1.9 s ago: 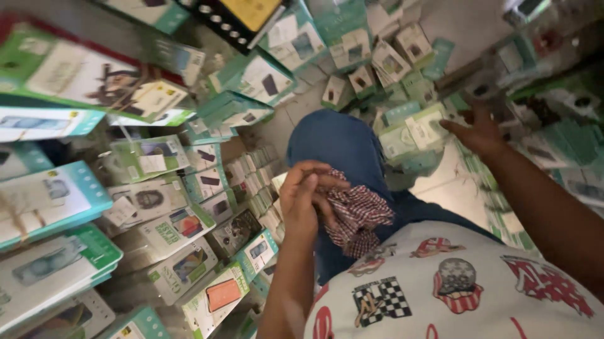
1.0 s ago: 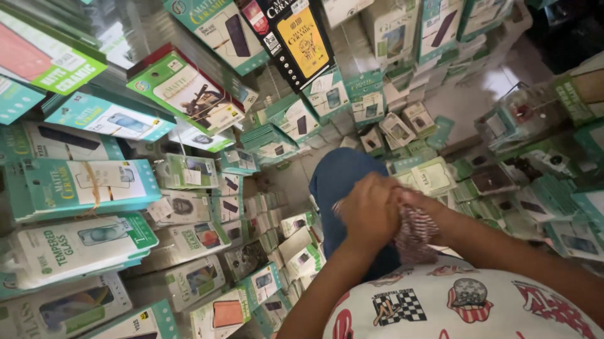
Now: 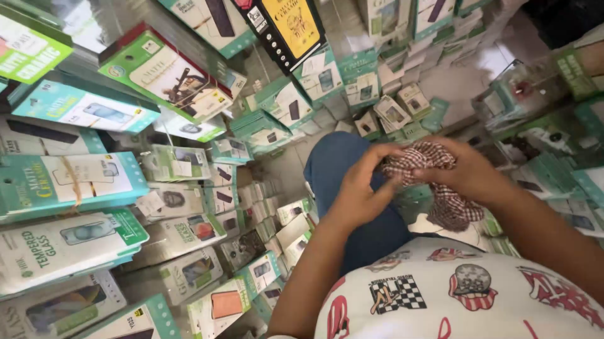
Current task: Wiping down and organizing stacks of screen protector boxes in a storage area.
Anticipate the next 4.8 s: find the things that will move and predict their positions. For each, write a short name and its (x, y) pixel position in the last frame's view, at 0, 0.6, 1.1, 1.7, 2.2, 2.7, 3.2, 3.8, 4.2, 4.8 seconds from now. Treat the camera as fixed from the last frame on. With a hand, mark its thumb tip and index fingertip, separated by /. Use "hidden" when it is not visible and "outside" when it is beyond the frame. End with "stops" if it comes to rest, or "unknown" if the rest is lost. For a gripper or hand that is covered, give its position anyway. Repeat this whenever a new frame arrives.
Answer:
red and white checkered cloth: (436, 181) (421, 215) (481, 156) (462, 150) (475, 105) (515, 101) (422, 131) (402, 133) (407, 94) (394, 119)
green banded screen protector pack: (415, 159) (415, 159) (415, 159) (406, 165) (404, 144) (400, 110) (403, 129) (378, 116) (398, 143) (396, 140)
left hand: (400, 183)/(400, 152) (384, 207)/(403, 211) (371, 190)/(376, 167) (368, 186)/(373, 166) (413, 154)/(403, 99) (409, 135)/(380, 90) (372, 93)/(420, 96) (347, 89)/(381, 96) (370, 99)/(403, 105) (360, 100)/(395, 102)
right hand: (421, 176)/(415, 151) (470, 149)/(419, 120) (445, 168)/(450, 150) (434, 173)/(424, 160) (447, 143)/(418, 127) (470, 132)/(482, 108) (411, 151)/(427, 115) (384, 146)/(399, 132) (392, 97)/(401, 79) (384, 115)/(394, 96)

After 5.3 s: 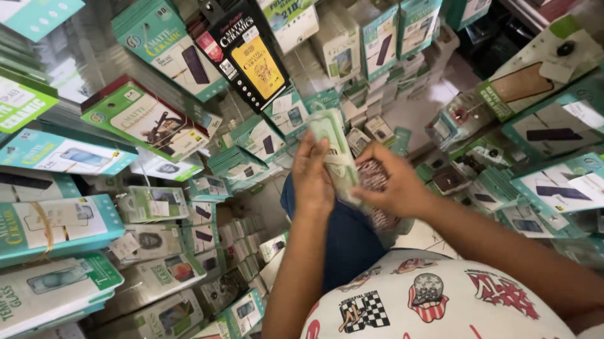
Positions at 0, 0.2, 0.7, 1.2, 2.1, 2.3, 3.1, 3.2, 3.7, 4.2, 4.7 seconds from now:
red and white checkered cloth: (376, 186) (390, 155) (347, 181) (361, 141) (419, 117) (403, 143) (396, 165) (406, 163) (405, 136) (374, 225) (394, 139)
green banded screen protector pack: (335, 155) (335, 144) (313, 146) (360, 158) (374, 158) (385, 175) (368, 188) (374, 191) (380, 183) (370, 171) (340, 136)
left hand: (328, 145)/(315, 128) (320, 151)/(325, 137) (285, 149)/(319, 134) (342, 143)/(339, 137) (372, 185)/(375, 157) (381, 193)/(391, 157) (388, 193)/(352, 169) (379, 193)/(372, 178) (379, 195)/(372, 196) (361, 171)/(363, 170) (335, 172)/(330, 157)
right hand: (349, 195)/(358, 162) (363, 167)/(377, 142) (337, 189)/(346, 170) (348, 142)/(356, 126) (445, 60)/(428, 76) (402, 108)/(398, 116) (371, 138)/(387, 137) (383, 130)/(398, 134) (383, 134)/(390, 128) (375, 143)/(363, 133) (394, 129)/(400, 99)

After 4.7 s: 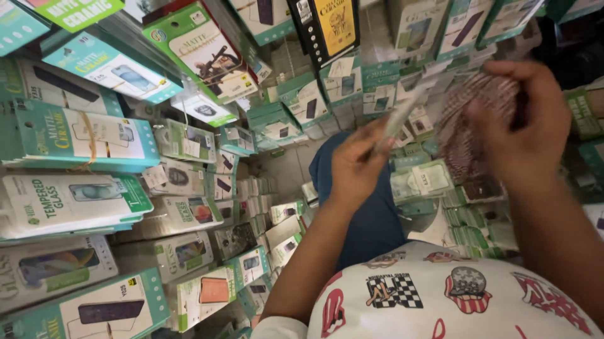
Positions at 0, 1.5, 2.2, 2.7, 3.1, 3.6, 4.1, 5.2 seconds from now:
red and white checkered cloth: (472, 122) (437, 171) outside (490, 79) (485, 131) (481, 180) (480, 184) (520, 118)
green banded screen protector pack: (408, 108) (396, 128) outside hidden hidden hidden hidden hidden
green banded screen protector pack: (420, 179) (420, 179) (420, 179) (420, 179) (420, 179) (420, 179) (411, 178) (423, 145)
left hand: (390, 145)/(389, 128) (391, 129)/(382, 112) outside (456, 70)/(448, 14) (384, 143)/(389, 121) (378, 150)/(380, 142) (380, 150)/(379, 144) (416, 166)/(415, 128)
right hand: (474, 111)/(497, 78) (418, 125)/(420, 120) outside unknown

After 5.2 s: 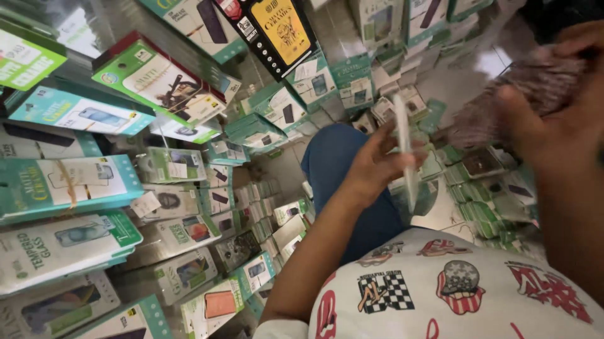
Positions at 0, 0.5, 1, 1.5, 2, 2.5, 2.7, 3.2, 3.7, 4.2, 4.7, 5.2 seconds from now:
red and white checkered cloth: (514, 99) (407, 144) (433, 149) (417, 114) (408, 107) (462, 127) (432, 108) (429, 152) (408, 105) (434, 109) (458, 117) (456, 127)
green banded screen protector pack: (406, 151) (396, 128) (393, 132) (402, 155) (412, 177) (410, 157) (395, 172) (352, 144) (370, 173) (399, 168) (402, 178) (373, 222)
left hand: (410, 162)/(405, 120) (377, 147)/(388, 127) (379, 148)/(396, 114) (388, 166)/(392, 128) (396, 169)/(400, 137) (376, 128)/(398, 113) (368, 113)/(410, 116) (332, 112)/(389, 108) (359, 125)/(401, 113) (411, 164)/(420, 136) (415, 175)/(426, 133) (414, 152)/(435, 178)
right hand: (498, 94)/(550, 51) (404, 159)/(420, 124) (432, 153)/(432, 121) (397, 118)/(412, 90) (388, 115)/(411, 88) (431, 112)/(438, 85) (403, 116)/(421, 87) (362, 150)/(362, 135) (381, 107)/(390, 94) (457, 77)/(440, 61) (472, 87)/(462, 98) (431, 105)/(436, 129)

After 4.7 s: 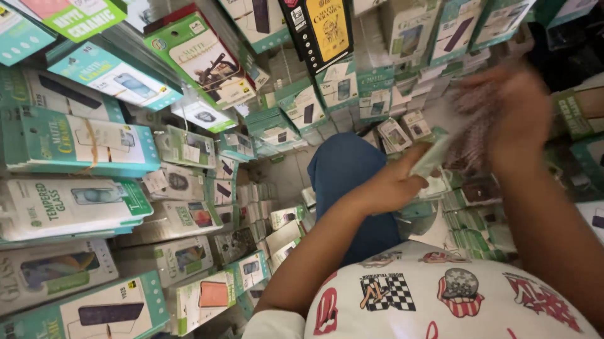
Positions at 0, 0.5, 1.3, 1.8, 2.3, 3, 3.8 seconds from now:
red and white checkered cloth: (472, 127) (468, 136) (475, 160) (465, 142) (515, 130) (450, 113) (461, 106)
green banded screen protector pack: (429, 158) (416, 182) (440, 162) (430, 170) (415, 157) (399, 131) (402, 113)
left hand: (421, 181)/(436, 143) (425, 156)/(439, 186) (436, 177)/(432, 177) (435, 190)/(438, 171) (409, 158)/(389, 121) (401, 139)/(408, 110) (399, 135)/(400, 115)
right hand: (489, 100)/(477, 111) (448, 114)/(449, 137) (528, 68)/(489, 114) (435, 116)/(440, 139) (555, 79)/(544, 67) (439, 124)/(442, 87) (447, 111)/(463, 81)

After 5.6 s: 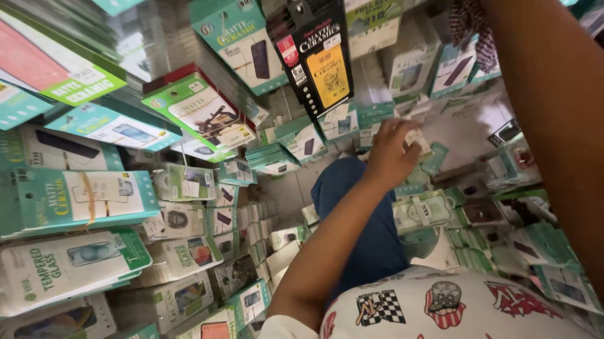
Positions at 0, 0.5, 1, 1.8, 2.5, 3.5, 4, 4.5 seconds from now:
red and white checkered cloth: hidden hidden (472, 230) (521, 245) (460, 233) (470, 279) (476, 283) (499, 289)
clear plastic sleeve: hidden hidden hidden (426, 231) (408, 227) (364, 230) (364, 225) (417, 233)
green banded screen protector pack: (422, 211) (422, 211) (422, 211) hidden hidden (413, 234) (418, 233) (434, 232)
left hand: (417, 148)/(422, 126) (362, 201)/(360, 186) (367, 205)/(366, 193) (427, 249)/(411, 191) (379, 235)/(405, 193) (348, 251)/(364, 203) (349, 244)/(366, 197) (407, 271)/(407, 221)

